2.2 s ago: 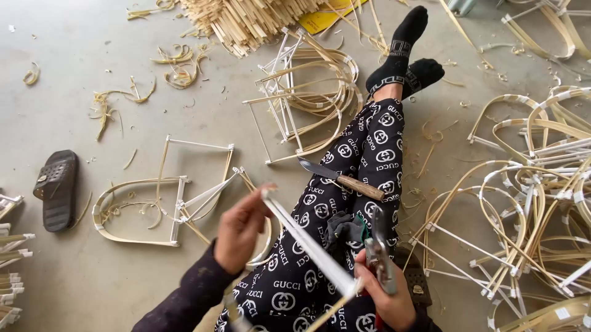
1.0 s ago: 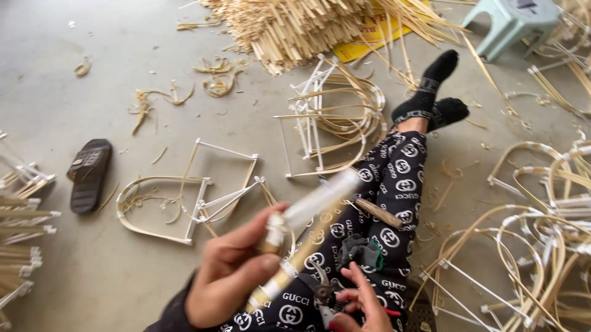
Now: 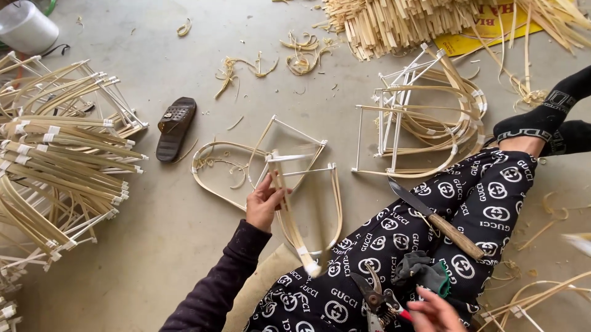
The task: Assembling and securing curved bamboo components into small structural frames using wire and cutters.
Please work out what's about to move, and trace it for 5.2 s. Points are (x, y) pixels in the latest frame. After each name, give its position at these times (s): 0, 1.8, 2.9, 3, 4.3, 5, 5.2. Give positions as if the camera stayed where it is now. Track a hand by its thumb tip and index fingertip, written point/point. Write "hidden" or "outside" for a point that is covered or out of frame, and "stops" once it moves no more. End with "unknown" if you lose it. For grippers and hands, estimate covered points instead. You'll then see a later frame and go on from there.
gray cloth glove with green cuff: (421, 271) (395, 264) (477, 313) (490, 322) (416, 303) (408, 273) (411, 272)
U-shaped bamboo frame with white crossbar: (294, 212) (384, 261) (396, 271) (367, 218) (417, 267) (475, 268) (479, 277)
left hand: (282, 191)/(276, 170) (339, 233)/(356, 223) (314, 219)/(335, 205) (298, 232)/(314, 200) (348, 314)/(362, 291) (397, 305)/(414, 309) (399, 308)/(403, 328)
right hand: (413, 312)/(421, 293) (406, 257)/(410, 247) (483, 316)/(477, 296) (499, 318)/(498, 302) (394, 287)/(413, 272) (397, 271)/(392, 265) (400, 269)/(404, 262)

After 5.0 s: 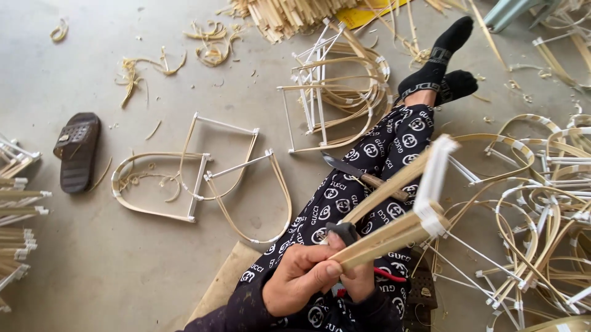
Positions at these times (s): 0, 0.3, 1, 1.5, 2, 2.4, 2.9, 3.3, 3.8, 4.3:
red-handled pruning shears: (380, 275) (380, 275) (380, 275) (380, 275) (380, 275) (380, 275) (356, 245) (387, 232) (396, 257) (405, 252)
gray cloth glove with green cuff: (344, 234) (346, 232) (357, 230) (424, 220) (409, 237) (371, 209) (377, 208) stops
U-shaped bamboo frame with white crossbar: (392, 212) (399, 219) (385, 222) (377, 225) (315, 202) (318, 233) (327, 250) (349, 263) (348, 275) (351, 277)
left hand: (336, 266)/(351, 264) (338, 268)/(346, 284) (339, 269)/(341, 287) (340, 251)/(340, 217) (281, 153)/(288, 143) (326, 194)/(339, 185) (332, 217)/(345, 214) (349, 243)/(363, 235) (352, 251)/(366, 248) (353, 254)/(367, 249)
right hand: (335, 235)/(330, 231) (338, 233)/(340, 225) (355, 232)/(358, 233) (421, 209)/(428, 206) (403, 234)/(411, 209) (364, 236)/(371, 202) (362, 272)/(366, 237) (382, 271)/(394, 240) (374, 292)/(374, 250) (367, 274)/(373, 258)

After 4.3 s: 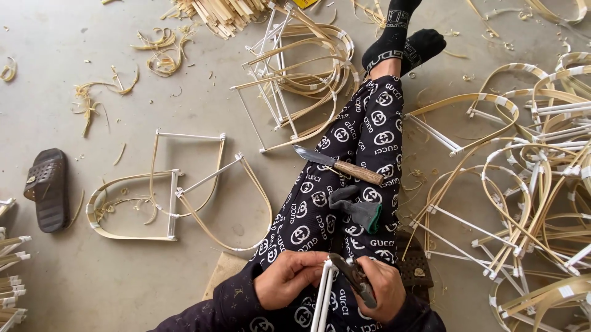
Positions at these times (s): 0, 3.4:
red-handled pruning shears: (356, 279) (415, 227)
U-shaped bamboo frame with white crossbar: (323, 297) (369, 268)
right hand: (350, 283)/(354, 265) (370, 242)/(373, 236)

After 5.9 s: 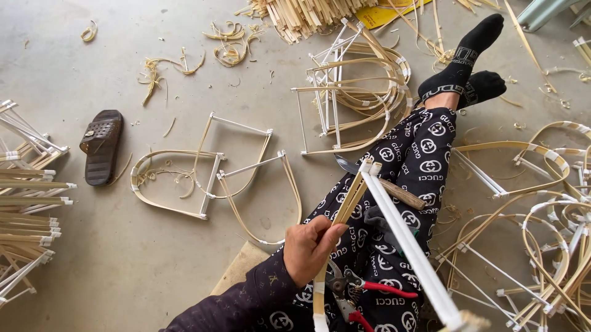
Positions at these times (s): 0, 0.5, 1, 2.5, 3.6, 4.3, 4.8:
red-handled pruning shears: (344, 290) (344, 290) (344, 290) (387, 305) (393, 297) (381, 297) (381, 297)
U-shaped bamboo frame with white crossbar: (263, 198) (263, 198) (257, 202) (354, 311) (346, 307) (355, 325) (355, 320)
left hand: (342, 227)/(334, 236) (297, 201)/(300, 194) (219, 186)/(211, 177) (358, 283)/(370, 284) (350, 278)/(367, 273) (352, 300)/(372, 295) (362, 297)/(379, 294)

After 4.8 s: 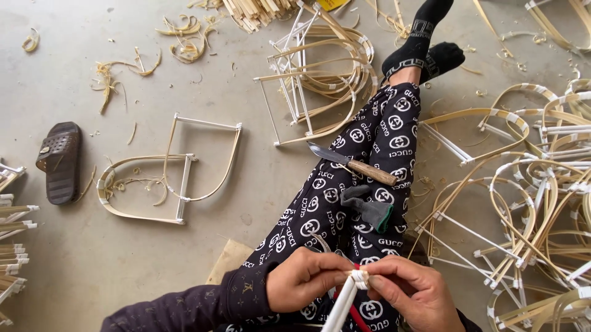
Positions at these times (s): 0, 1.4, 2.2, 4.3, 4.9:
red-handled pruning shears: (340, 272) (340, 272) (354, 284) (391, 295) (363, 305)
U-shaped bamboo frame with white crossbar: (344, 302) (311, 290) (318, 302) (348, 308) (325, 312)
left hand: (340, 280)/(356, 274) (322, 262)/(341, 249) (325, 273)/(340, 268) (347, 278)/(365, 274) (335, 286)/(351, 279)
right hand: (374, 283)/(363, 276) (338, 292)/(353, 242) (353, 299)/(360, 258) (432, 304)/(432, 278) (358, 317)/(369, 270)

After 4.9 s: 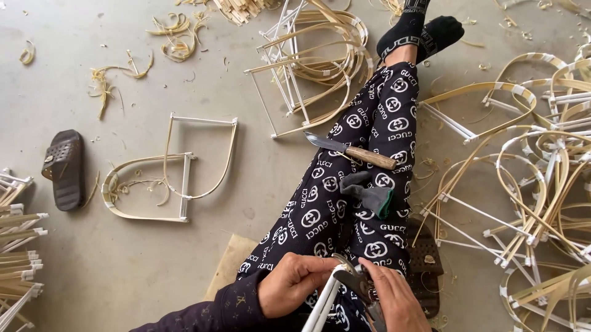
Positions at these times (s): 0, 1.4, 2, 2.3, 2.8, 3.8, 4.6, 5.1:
red-handled pruning shears: (362, 290) (326, 253) stops
U-shaped bamboo frame with white crossbar: (323, 300) (369, 206) (428, 238) (441, 250) hidden hidden hidden hidden
U-shaped bamboo frame with white crossbar: (199, 155) (199, 155) (199, 155) (199, 155) (199, 155) (387, 216) (380, 203) (294, 205)
left hand: (332, 273)/(348, 265) (281, 228)/(297, 199) (343, 314)/(355, 307) (349, 315)/(357, 307) (228, 180)/(216, 166) (304, 278)/(313, 276) (297, 218)/(304, 193) (295, 235)/(306, 218)
right hand: (359, 302)/(368, 255) (388, 250)/(385, 232) (378, 237)/(381, 225) (381, 243)/(381, 231) (516, 195)/(510, 189) (367, 213)/(368, 208) (381, 288)/(397, 271) (354, 216)/(358, 197)

